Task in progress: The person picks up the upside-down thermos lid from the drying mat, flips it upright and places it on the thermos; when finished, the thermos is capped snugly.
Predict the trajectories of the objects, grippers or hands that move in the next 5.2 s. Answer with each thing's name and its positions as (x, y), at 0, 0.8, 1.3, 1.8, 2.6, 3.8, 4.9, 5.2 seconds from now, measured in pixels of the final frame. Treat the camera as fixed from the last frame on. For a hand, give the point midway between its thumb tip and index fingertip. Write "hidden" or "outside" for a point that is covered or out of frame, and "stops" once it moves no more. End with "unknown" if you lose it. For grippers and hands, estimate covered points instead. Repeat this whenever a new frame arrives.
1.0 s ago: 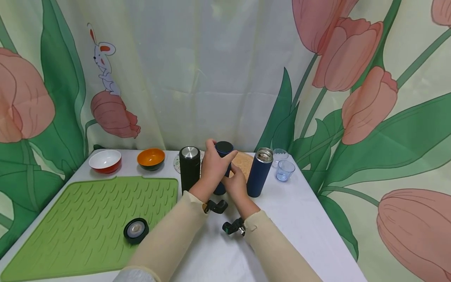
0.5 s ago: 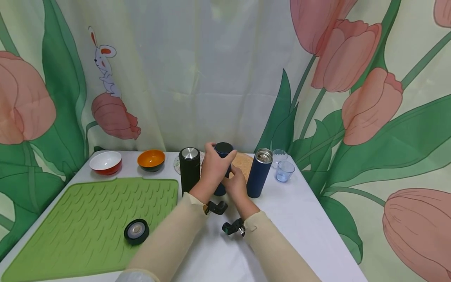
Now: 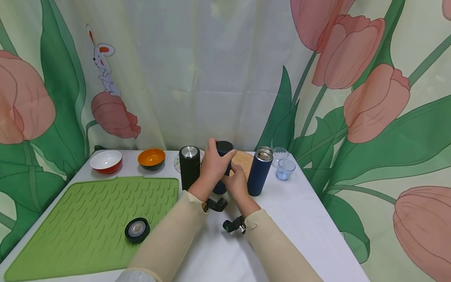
navy thermos lid with steel top: (137, 230) (137, 230) (137, 230) (138, 229) (139, 226) (188, 213) (209, 211) (211, 210)
left hand: (228, 145) (226, 166) (196, 213) (140, 225) (141, 229) (190, 216) (215, 216) (215, 214)
right hand: (223, 167) (223, 166) (222, 166) (223, 166) (223, 167) (227, 181) (210, 216) (212, 214)

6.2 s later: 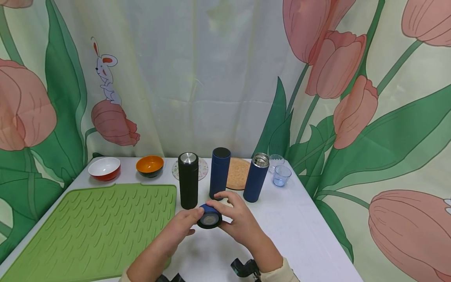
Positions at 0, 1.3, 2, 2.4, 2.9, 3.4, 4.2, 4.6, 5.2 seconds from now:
navy thermos lid with steel top: (209, 216) (212, 214) (238, 193) (258, 165) (264, 155) stops
left hand: (209, 212) (217, 215) (243, 195) (261, 167) (267, 155) (264, 157) (266, 155) (265, 159) (265, 155)
right hand: (211, 214) (229, 198) (259, 178) stops

